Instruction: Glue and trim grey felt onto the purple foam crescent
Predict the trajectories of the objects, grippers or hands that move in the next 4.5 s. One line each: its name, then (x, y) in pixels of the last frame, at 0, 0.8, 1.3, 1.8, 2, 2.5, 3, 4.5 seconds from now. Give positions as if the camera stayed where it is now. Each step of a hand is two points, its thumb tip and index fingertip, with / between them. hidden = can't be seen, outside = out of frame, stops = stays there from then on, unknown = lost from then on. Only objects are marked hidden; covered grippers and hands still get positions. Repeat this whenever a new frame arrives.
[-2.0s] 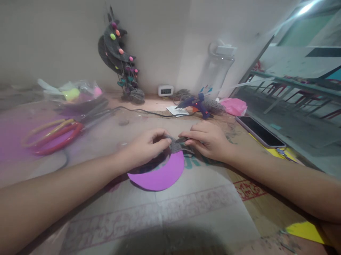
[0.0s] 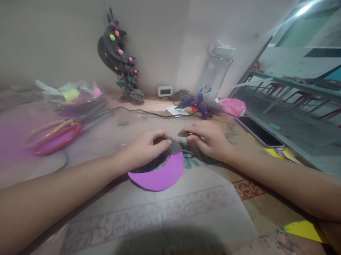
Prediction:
purple foam crescent with grey-wrapped tip: (167, 176) (175, 177) (167, 176) (167, 180) (167, 181) (166, 184) (167, 182) (166, 178)
small thread snips: (186, 135) (194, 139) (191, 133) (186, 146) (186, 145) (186, 147) (186, 144) (188, 143)
left hand: (171, 142)/(170, 149) (174, 141)/(172, 150) (173, 144)/(171, 152) (176, 147)/(172, 154) (176, 147)/(173, 154) (176, 149)/(172, 155) (176, 149)/(172, 155) (175, 145)/(172, 152)
right hand: (187, 138)/(182, 133) (178, 143)/(180, 147) (190, 139)/(184, 134) (189, 146)/(183, 142) (189, 146)/(183, 141) (188, 148)/(183, 142) (189, 147)/(183, 140) (191, 145)/(184, 140)

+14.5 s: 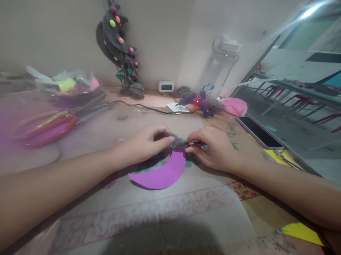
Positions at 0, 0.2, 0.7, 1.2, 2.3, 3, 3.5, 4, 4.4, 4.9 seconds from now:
purple foam crescent with grey-wrapped tip: (169, 174) (169, 174) (171, 175) (170, 174) (173, 174) (172, 174) (176, 166) (177, 166) (177, 165) (175, 167)
small thread snips: (190, 145) (189, 144) (189, 144) (189, 142) (192, 136) (195, 132) (216, 137) hidden (199, 136) (200, 137)
left hand: (175, 140)/(170, 149) (176, 140)/(171, 148) (176, 140)/(171, 149) (175, 140)/(171, 149) (175, 138)/(177, 141) (176, 144)/(176, 142) (172, 135)/(168, 138) unknown
right hand: (185, 148)/(189, 143) (185, 147)/(188, 143) (184, 147)/(188, 142) (186, 146)/(189, 141) (184, 141)/(188, 136) (188, 136)/(188, 129) unknown

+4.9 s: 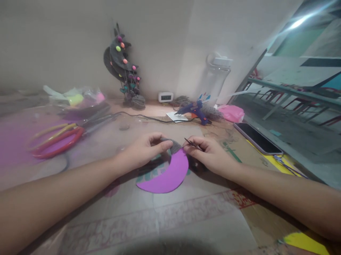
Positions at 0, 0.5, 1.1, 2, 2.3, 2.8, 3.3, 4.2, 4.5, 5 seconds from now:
purple foam crescent with grey-wrapped tip: (174, 175) (173, 172) (174, 171) (173, 170) (170, 170) stops
small thread snips: (195, 145) (191, 119) (181, 137) stops
blue hot glue gun: (194, 110) (194, 110) (195, 110) (213, 107) (219, 127) (215, 141) (213, 143) stops
left hand: (174, 143)/(169, 151) (173, 141)/(169, 149) (172, 140)/(169, 150) (172, 139)/(168, 150) (170, 140)/(168, 149) (168, 139)/(166, 148) stops
right hand: (182, 149)/(185, 155) (198, 126)/(189, 123) (203, 118)/(206, 109) (203, 117)/(205, 122) (211, 132)/(208, 140) (207, 147)/(208, 152) (205, 150)/(208, 152) (203, 150)/(205, 150) stops

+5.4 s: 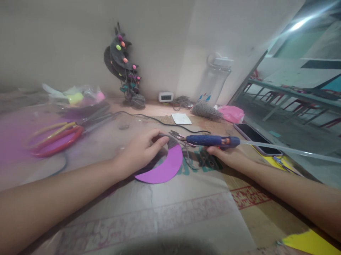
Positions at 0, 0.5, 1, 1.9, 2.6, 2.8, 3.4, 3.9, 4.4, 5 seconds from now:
purple foam crescent with grey-wrapped tip: (169, 168) (169, 167) (170, 169) (171, 168) (170, 171) (170, 173) (171, 176) (171, 179) (173, 177) (171, 174)
blue hot glue gun: (213, 142) (220, 111) (195, 109) stops
left hand: (169, 137)/(167, 147) (169, 138)/(167, 147) (169, 139)/(166, 147) (169, 137)/(167, 145) (171, 140)/(168, 150) (172, 142)/(169, 150) (172, 143)/(170, 151) (174, 146)/(172, 153) (172, 141)/(168, 151) (175, 146)/(171, 150)
right hand: (204, 148)/(205, 150) (212, 119)/(208, 122) (193, 114)/(195, 116) (183, 153)/(178, 136) (186, 144)/(184, 147) (185, 144)/(184, 148) (184, 144)/(186, 147) (183, 146)/(184, 150) (189, 138)/(186, 136) (180, 156)/(184, 162)

